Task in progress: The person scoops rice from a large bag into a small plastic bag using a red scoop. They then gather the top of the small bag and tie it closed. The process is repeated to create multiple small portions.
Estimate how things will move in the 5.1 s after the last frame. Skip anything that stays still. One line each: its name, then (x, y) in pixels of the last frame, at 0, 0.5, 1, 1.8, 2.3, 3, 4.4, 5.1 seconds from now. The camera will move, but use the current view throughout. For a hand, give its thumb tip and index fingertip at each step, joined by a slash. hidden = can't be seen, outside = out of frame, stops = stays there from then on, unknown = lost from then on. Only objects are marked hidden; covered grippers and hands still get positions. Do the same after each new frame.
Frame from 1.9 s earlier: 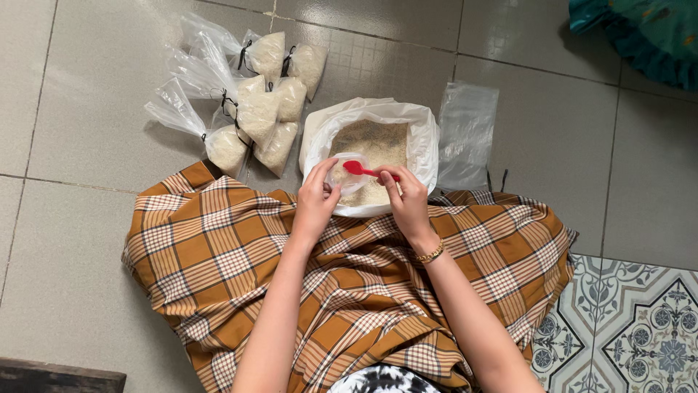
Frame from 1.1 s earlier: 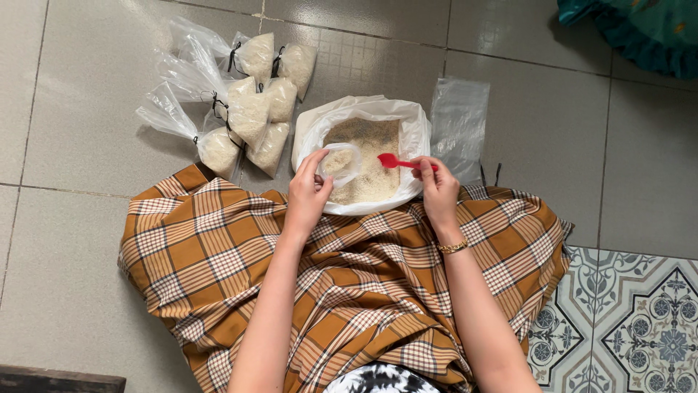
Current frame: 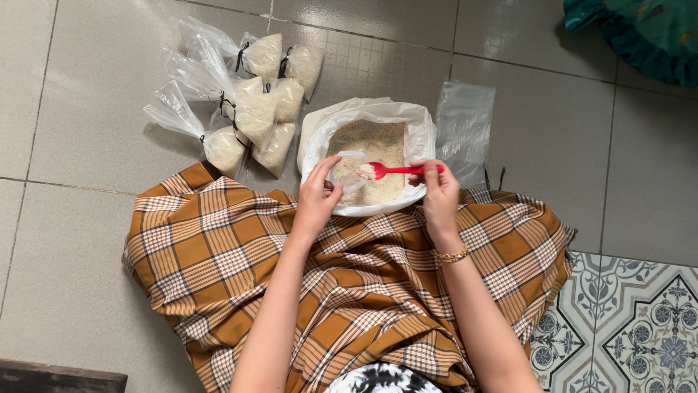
red plastic spoon: (397, 170) (360, 173) (354, 175) (354, 175) (357, 173) (351, 178) (402, 177) (406, 170)
right hand: (430, 163)/(414, 166) (371, 179)/(369, 172) (367, 170)/(359, 170) (361, 179)/(359, 173) (364, 181)/(360, 174) (362, 178)/(356, 175) (420, 172)/(409, 174) (444, 162)/(424, 166)

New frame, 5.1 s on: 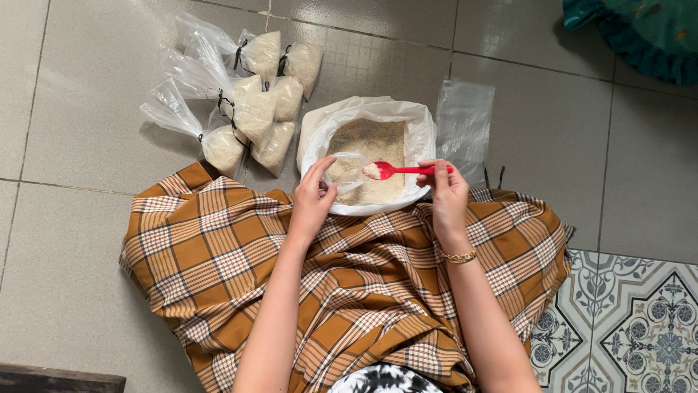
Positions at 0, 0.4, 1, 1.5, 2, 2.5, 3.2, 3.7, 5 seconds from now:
red plastic spoon: (405, 170) (378, 168) (363, 173) (392, 168) (424, 172) (419, 181) (420, 173) (374, 167) (357, 177)
right hand: (442, 162)/(423, 166) (392, 170)/(386, 166) (373, 180)/(368, 174) (423, 165)/(406, 167) (432, 169)/(426, 170) (440, 172)/(427, 176) (457, 164)/(437, 169) (393, 161)/(382, 162) (365, 189)/(363, 179)

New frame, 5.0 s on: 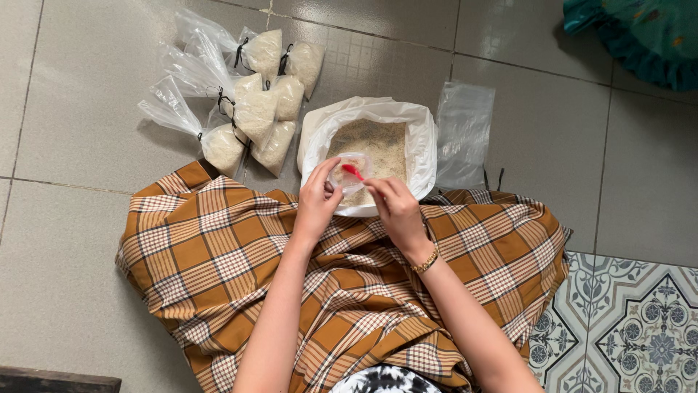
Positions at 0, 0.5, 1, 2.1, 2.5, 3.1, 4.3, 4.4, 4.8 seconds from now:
red plastic spoon: (361, 178) (395, 170) (420, 169) (409, 169) (376, 171) (362, 181) (422, 167) (422, 167) (403, 171)
right hand: (369, 190)/(367, 180) (424, 168)/(409, 168) (439, 167)/(429, 165) (446, 162)/(425, 166) (399, 164)/(385, 165) (373, 187)/(369, 181) (450, 166)/(436, 165) (447, 164)/(434, 163) (424, 169)/(411, 168)

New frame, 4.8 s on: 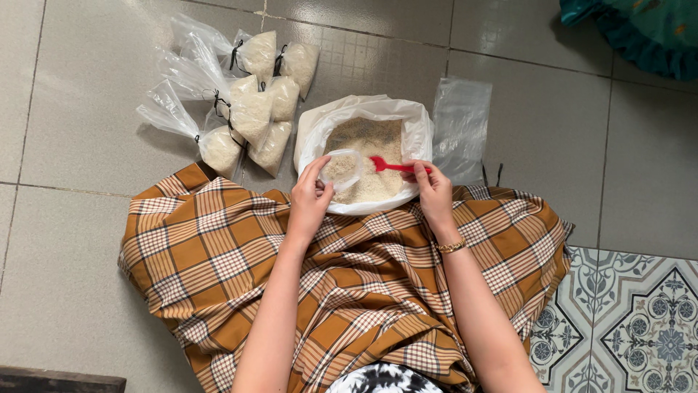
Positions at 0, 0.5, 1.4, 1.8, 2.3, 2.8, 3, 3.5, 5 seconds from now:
red plastic spoon: (397, 167) (409, 167) (365, 168) (362, 171) (400, 165) (413, 177) (403, 183) (411, 179) (357, 168)
right hand: (418, 165)/(406, 164) (443, 160)/(425, 164) (375, 175)/(371, 168) (383, 168)/(372, 167) (432, 161)/(416, 163) (428, 172)/(422, 172) (421, 175)/(412, 178) (445, 170)/(428, 175) (380, 160)/(368, 162)

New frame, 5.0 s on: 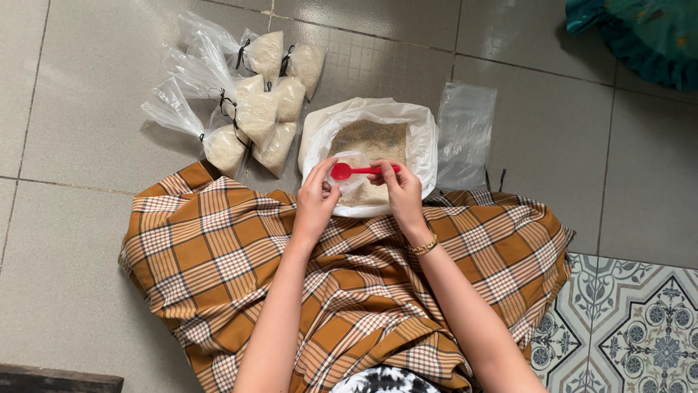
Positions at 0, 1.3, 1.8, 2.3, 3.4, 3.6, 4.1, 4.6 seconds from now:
red plastic spoon: (363, 170) (411, 173) (418, 171) (410, 168) (364, 176) (369, 170) (409, 162) (420, 162)
right hand: (386, 162)/(373, 165) (429, 166)/(420, 168) (450, 162)/(432, 167) (444, 158)/(427, 163) (373, 186)/(372, 178) (376, 177)/(374, 169) (433, 163)/(423, 160) (436, 160)/(429, 158)

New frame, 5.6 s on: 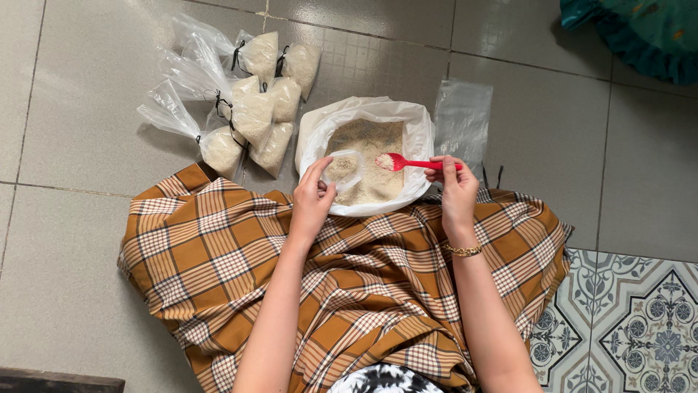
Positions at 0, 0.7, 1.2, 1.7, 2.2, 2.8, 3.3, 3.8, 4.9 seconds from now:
red plastic spoon: (418, 164) (361, 171) (362, 171) (359, 170) (354, 174) (412, 164) (400, 170) (409, 169) (360, 174)
right hand: (450, 157)/(434, 160) (378, 171)/(372, 167) (385, 162)/(373, 165) (377, 165)/(371, 164) (369, 171)/(362, 167) (433, 160)/(425, 159) (421, 164)/(411, 165) (444, 160)/(426, 164) (374, 174)/(369, 170)

